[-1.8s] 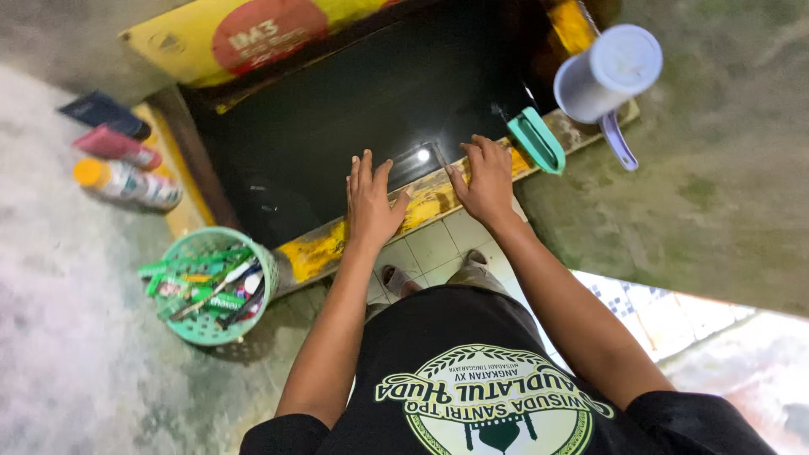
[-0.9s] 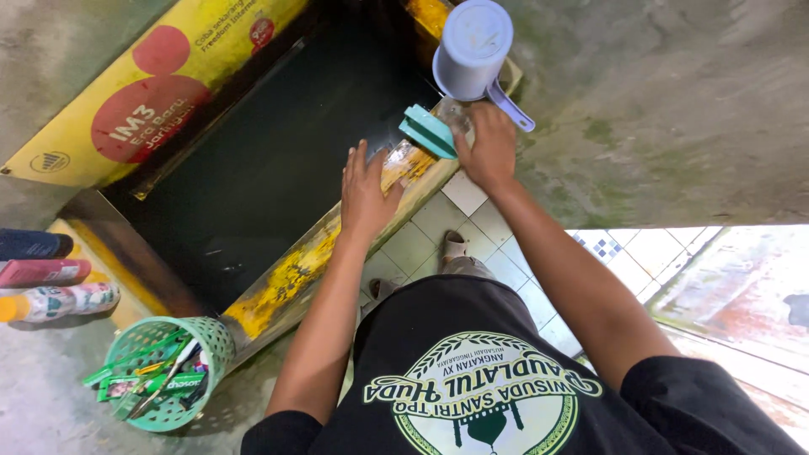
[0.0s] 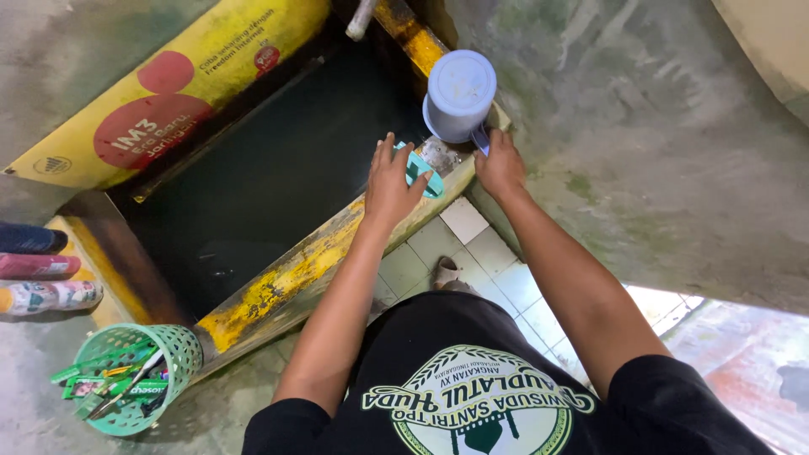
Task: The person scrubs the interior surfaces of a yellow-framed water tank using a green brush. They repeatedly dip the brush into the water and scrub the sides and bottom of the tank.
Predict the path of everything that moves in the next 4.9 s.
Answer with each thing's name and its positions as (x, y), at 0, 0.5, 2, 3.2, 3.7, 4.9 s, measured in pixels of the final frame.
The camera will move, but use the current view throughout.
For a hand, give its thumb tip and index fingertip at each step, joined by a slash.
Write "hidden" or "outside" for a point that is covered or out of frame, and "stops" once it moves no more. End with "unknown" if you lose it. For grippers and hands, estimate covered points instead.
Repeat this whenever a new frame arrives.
lavender plastic water dipper: (459, 96) (427, 92) (154, 327) (166, 326) stops
green scrub brush: (422, 172) (422, 172) (422, 172) (422, 172) (390, 170) (447, 121)
left hand: (428, 175)/(409, 144) (399, 192)/(378, 164) (248, 329)/(192, 336) (265, 282)/(245, 269) (319, 231)/(306, 219) (358, 225)/(338, 205)
right hand: (476, 154)/(492, 135) (468, 145)/(476, 123) (262, 309)/(245, 294) (275, 248)/(271, 227) (387, 177)/(396, 156) (465, 122)/(461, 92)

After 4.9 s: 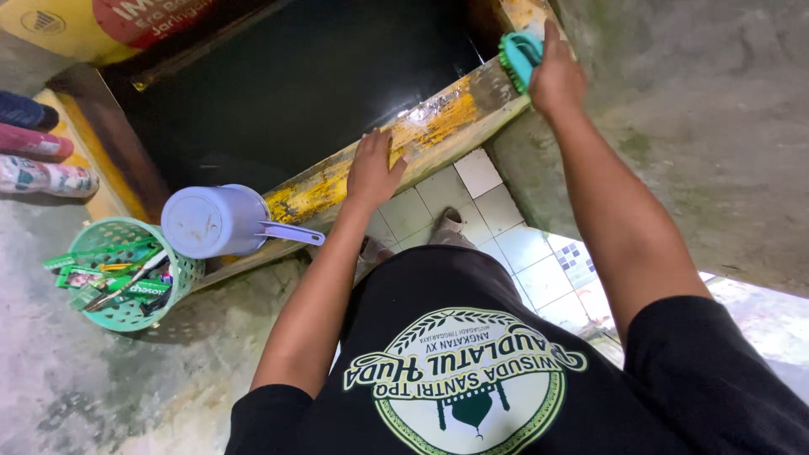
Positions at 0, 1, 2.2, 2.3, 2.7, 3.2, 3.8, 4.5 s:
green scrub brush: (521, 61) (507, 41) (382, 137) (383, 138) (478, 37) (376, 128) (487, 52) (527, 75)
left hand: (406, 157)/(387, 131) (398, 152)/(378, 137) (390, 133)/(363, 118) (388, 133)/(363, 118) (400, 139)/(366, 120) (385, 119)/(350, 106) (405, 131)/(372, 117) (416, 134)/(390, 133)
right hand: (544, 64)/(550, 28) (497, 63)/(522, 32) (399, 162)/(398, 130) (398, 161)/(394, 126) (471, 59)/(493, 29) (396, 152)/(392, 130) (481, 74)/(504, 38) (511, 95)/(537, 65)

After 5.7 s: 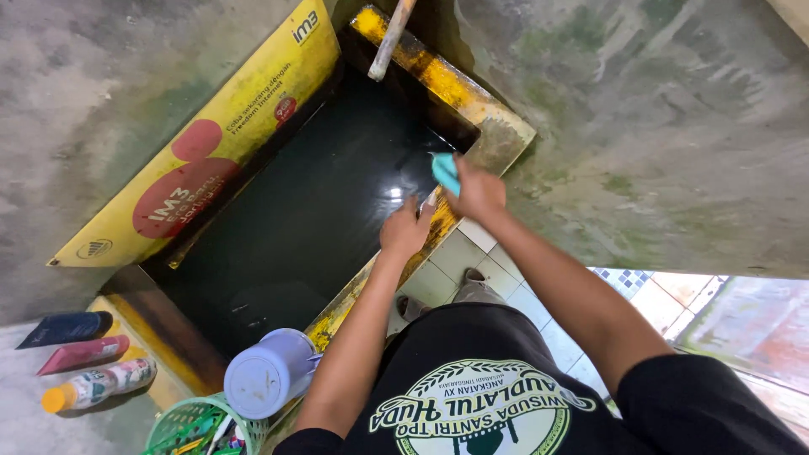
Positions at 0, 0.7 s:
green scrub brush: (446, 173) (484, 125)
right hand: (447, 192)/(457, 155) (476, 141)/(496, 111)

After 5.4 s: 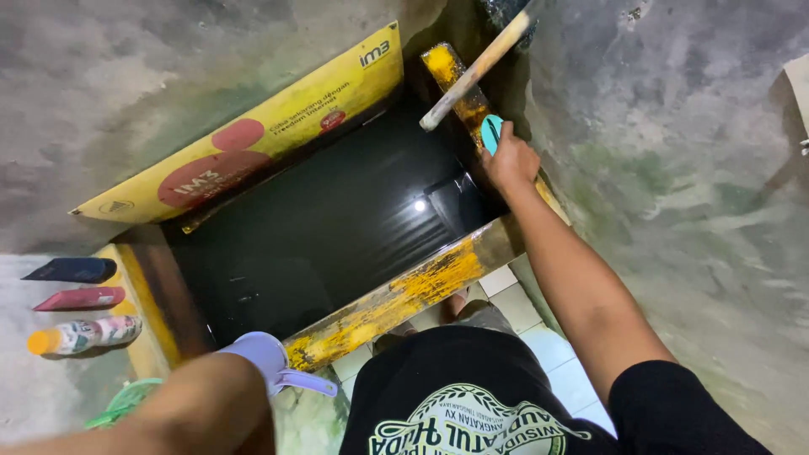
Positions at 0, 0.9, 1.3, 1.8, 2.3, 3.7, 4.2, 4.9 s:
green scrub brush: (492, 134) (486, 150) (507, 157) (480, 103) (515, 156) (494, 106) (532, 155) (522, 169)
left hand: (243, 202)/(188, 129) (452, 233)/(439, 224) (450, 235)/(438, 224) (452, 228)/(439, 218) (454, 202)/(443, 194) (466, 203)/(453, 190) (467, 213)/(453, 199) (464, 210)/(449, 197)
right hand: (482, 153)/(505, 131) (478, 167)/(499, 142) (494, 169)/(523, 149) (471, 128)/(501, 98) (499, 168)/(532, 149) (484, 129)/(510, 104) (518, 169)/(545, 151) (508, 182)/(538, 157)

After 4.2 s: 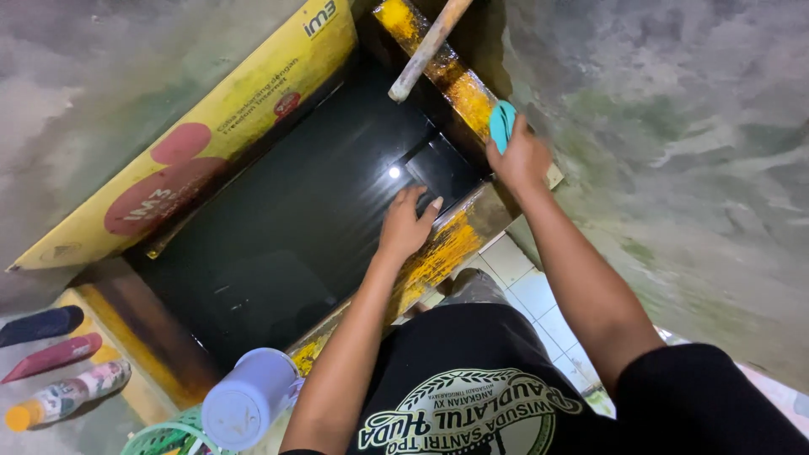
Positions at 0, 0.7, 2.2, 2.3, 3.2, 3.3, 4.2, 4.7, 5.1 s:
green scrub brush: (502, 125) (493, 143) (405, 68) (387, 105) (393, 106) (394, 94) (418, 82) (439, 73) (439, 76)
left hand: (438, 202)/(423, 187) (435, 200)/(419, 186) (349, 106)/(382, 103) (332, 106)/(381, 103) (326, 98)/(379, 98) (326, 97)/(379, 97) (337, 92)/(384, 92) (350, 90)/(388, 91) (351, 92)/(389, 95)
right hand: (489, 142)/(516, 119) (480, 159)/(508, 127) (405, 98)/(420, 47) (393, 128)/(399, 80) (397, 134)/(401, 87) (402, 123)/(406, 76) (419, 103)/(438, 58) (427, 95)/(460, 60) (425, 96)/(458, 54)

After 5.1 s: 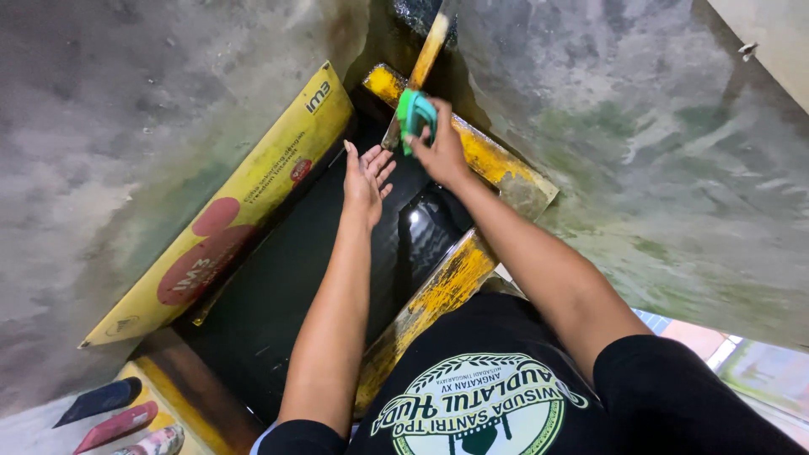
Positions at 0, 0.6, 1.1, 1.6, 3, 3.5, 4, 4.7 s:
green scrub brush: (416, 120) (418, 141) (425, 116) (397, 59) (401, 123) (443, 45) (422, 102) (362, 166)
left hand: (347, 145)/(381, 147) (350, 142)/(383, 147) (347, 142)/(382, 145) (370, 149)/(385, 151) (331, 172)/(389, 158) (330, 175)/(388, 153) (328, 179)/(384, 158) (333, 178)/(384, 164)
right hand: (407, 137)/(428, 101) (410, 150)/(427, 123) (415, 127)/(435, 104) (408, 85)/(406, 33) (376, 150)/(368, 136) (398, 64)/(397, 61) (382, 122)/(376, 109) (371, 180)/(352, 148)

